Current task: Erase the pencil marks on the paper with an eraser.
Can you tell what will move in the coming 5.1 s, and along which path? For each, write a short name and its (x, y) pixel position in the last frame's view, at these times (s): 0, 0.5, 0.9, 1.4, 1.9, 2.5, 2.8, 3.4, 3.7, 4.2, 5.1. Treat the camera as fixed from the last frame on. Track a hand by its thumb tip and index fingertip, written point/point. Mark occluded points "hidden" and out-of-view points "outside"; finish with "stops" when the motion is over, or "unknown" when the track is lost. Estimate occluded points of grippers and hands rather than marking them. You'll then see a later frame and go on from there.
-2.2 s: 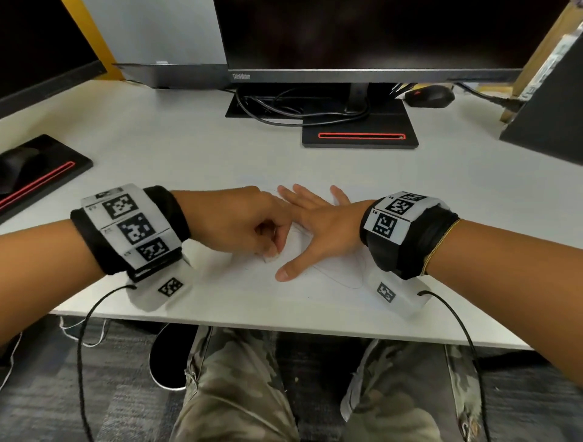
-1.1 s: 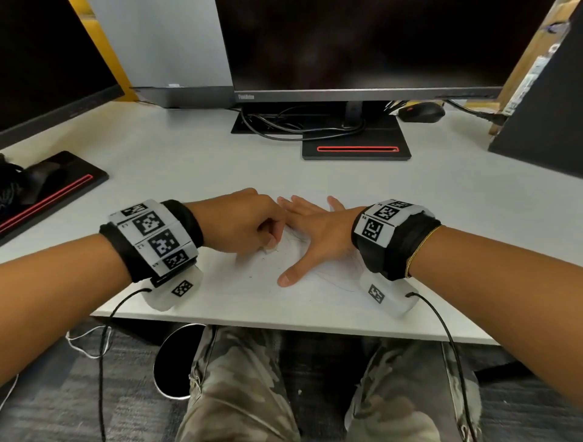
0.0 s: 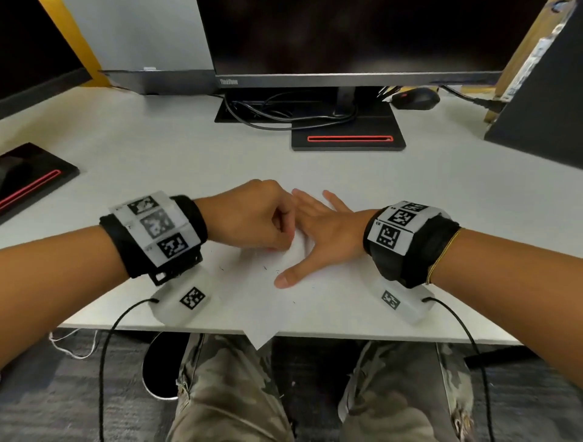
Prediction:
white paper sheet with pencil marks: (291, 248) (291, 248) (291, 248) (291, 248) (291, 248) (291, 248) (291, 248) (291, 248) (291, 248) (281, 243) (284, 248)
small white eraser: hidden hidden hidden (265, 232) (264, 255) hidden hidden hidden hidden (266, 223) hidden
left hand: (285, 239)/(288, 240) (291, 239)/(293, 242) (281, 222)/(282, 223) (276, 230)/(275, 231) (270, 248)/(270, 248) (246, 229)/(247, 229) (236, 223)/(239, 224) (226, 223)/(230, 225) (227, 226)/(230, 227) (259, 224)/(268, 224) (273, 227)/(270, 229)
right hand: (279, 282)/(273, 204) (279, 282)/(271, 210) (278, 283)/(271, 202) (277, 283)/(272, 200) (277, 283)/(273, 199) (275, 284)/(264, 206) (275, 284)/(263, 207) (272, 283)/(264, 205) (271, 283)/(265, 205) (256, 262)/(265, 193) (259, 264)/(261, 204)

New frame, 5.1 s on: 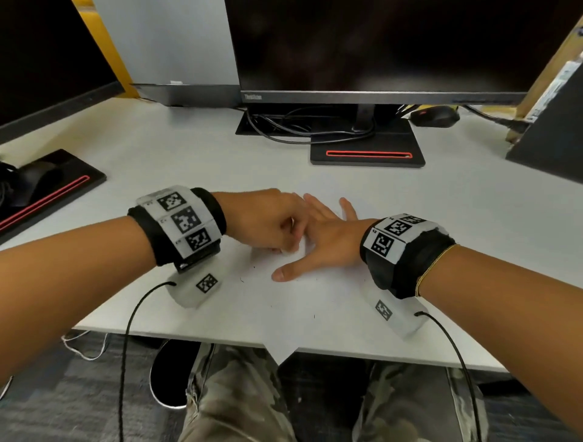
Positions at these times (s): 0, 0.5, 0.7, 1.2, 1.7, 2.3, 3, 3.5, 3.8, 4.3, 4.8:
white paper sheet with pencil marks: (302, 261) (302, 261) (302, 261) (302, 261) (301, 258) (302, 244) (304, 235) (297, 238) stops
small white eraser: hidden hidden (270, 226) (266, 234) (263, 245) (279, 240) (297, 234) (299, 223) (294, 234) (274, 268) (273, 274)
left hand: (292, 240)/(288, 242) (287, 231)/(283, 233) (279, 221)/(278, 225) (275, 228)/(274, 236) (276, 241)/(275, 247) (287, 235)/(292, 235) (292, 237)/(295, 236) (287, 257)/(284, 225) (278, 300)/(271, 221) (278, 304)/(278, 224) (279, 306)/(276, 223)
right hand: (276, 277)/(279, 216) (276, 278)/(282, 205) (277, 280)/(279, 208) (279, 283)/(276, 209) (287, 281)/(270, 212) (290, 291)/(289, 212) (288, 280)/(284, 212) (307, 219)/(298, 220) (294, 227)/(292, 228) (273, 255)/(273, 257) (272, 258)/(271, 262)

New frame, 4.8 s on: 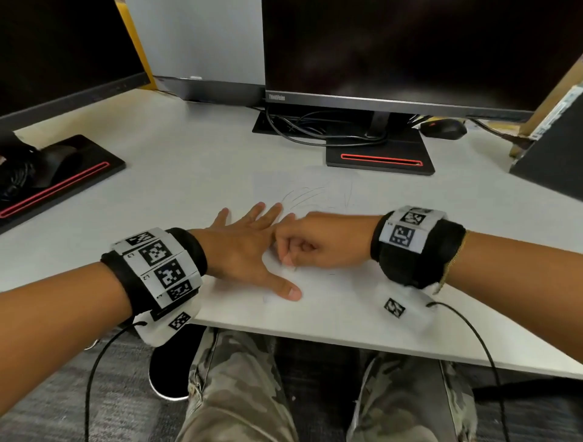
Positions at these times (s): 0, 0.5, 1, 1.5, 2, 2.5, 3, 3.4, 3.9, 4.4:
small white eraser: (291, 267) (295, 275) (296, 275) (300, 275) (307, 270) (305, 278) (304, 263) (303, 251) (301, 248) (291, 248)
right hand: (291, 252)/(290, 255) (293, 260)/(294, 262) (294, 261)/(296, 263) (298, 259)/(300, 263) (304, 255)/(305, 258) (302, 262)/(304, 265) (308, 265)/(311, 268) (300, 240)/(300, 245) (296, 237)/(300, 241) (289, 235)/(289, 240)

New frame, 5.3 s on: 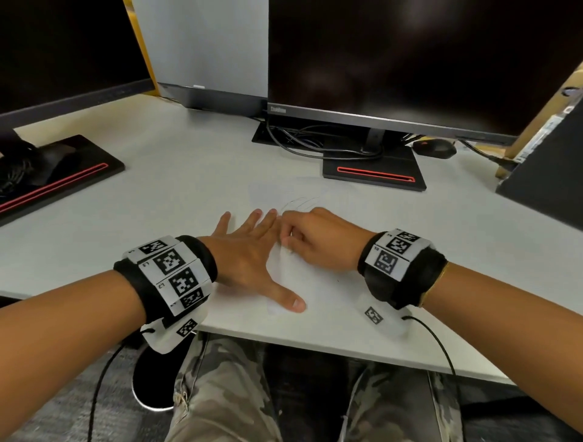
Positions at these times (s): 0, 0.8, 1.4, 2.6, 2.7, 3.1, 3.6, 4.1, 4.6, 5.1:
white paper sheet with pencil marks: (312, 244) (312, 244) (312, 244) (312, 244) (312, 244) (312, 244) (312, 244) (312, 244) (315, 253) (315, 258)
small white eraser: (289, 251) (285, 261) (291, 281) (297, 236) (293, 243) (285, 291) (281, 272) (276, 254) (273, 237) hidden
left hand: (303, 307)/(286, 221) (302, 309)/(291, 225) (303, 310)/(282, 222) (305, 246)/(300, 241) (298, 249)/(297, 247) (293, 280)/(294, 284) (294, 259)/(294, 267) (296, 263)/(297, 269) (274, 245)/(275, 243) (289, 269)/(291, 274)
right hand: (288, 240)/(286, 246) (284, 248)/(285, 252) (288, 265)/(291, 270) (303, 240)/(306, 224) (298, 257)/(295, 220) (291, 302)/(286, 230) (290, 303)/(282, 234) (288, 307)/(280, 240) (283, 290)/(281, 226) (281, 304)/(276, 225)

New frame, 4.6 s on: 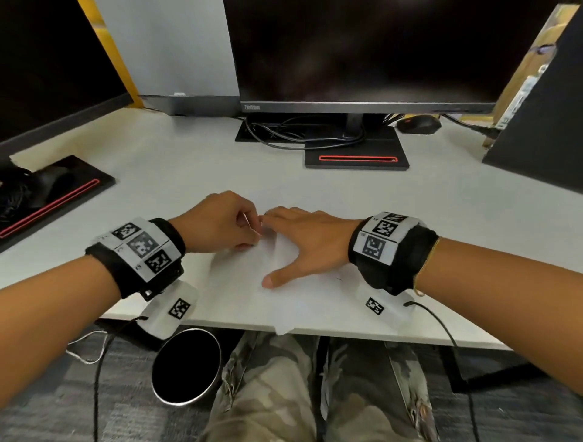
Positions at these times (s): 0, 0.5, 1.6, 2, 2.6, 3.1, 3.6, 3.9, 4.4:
small white eraser: (255, 231) hidden hidden hidden (267, 253) (279, 247) hidden hidden hidden
left hand: (257, 239)/(258, 237) (271, 260)/(273, 265) (278, 245)/(277, 253) (275, 250)/(274, 253) (271, 244)/(270, 245) (281, 234)/(279, 237) (288, 237)/(285, 247) (284, 231)/(282, 239) (281, 245)/(277, 246)
right hand: (266, 281)/(264, 221) (267, 294)/(260, 220) (266, 296)/(258, 225) (276, 274)/(273, 203) (274, 274)/(272, 203) (273, 275)/(268, 208) (271, 275)/(266, 221) (270, 273)/(265, 212) (270, 273)/(271, 202)

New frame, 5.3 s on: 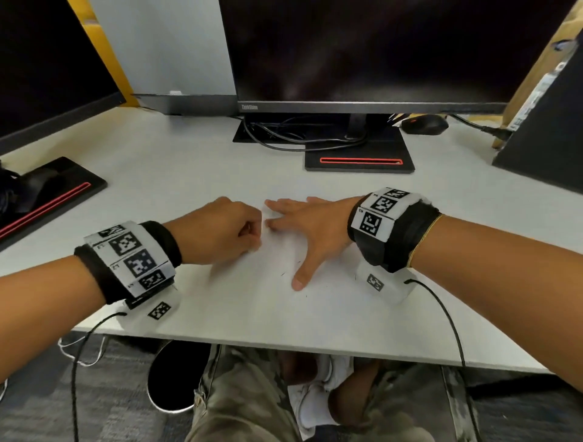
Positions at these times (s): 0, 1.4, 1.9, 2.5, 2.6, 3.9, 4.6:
small white eraser: hidden (291, 251) (302, 255) (283, 226) (287, 230) (275, 244) (271, 268)
left hand: (260, 241)/(256, 246) (297, 237)/(289, 239) (301, 236)/(299, 244) (291, 220)/(285, 223) (290, 223)/(287, 226) (283, 239)/(279, 241) (278, 259)/(274, 261)
right hand: (290, 282)/(268, 216) (281, 289)/(288, 211) (279, 289)/(282, 218) (280, 289)/(288, 207) (281, 289)/(287, 208) (275, 277)/(270, 227) (273, 287)/(266, 219)

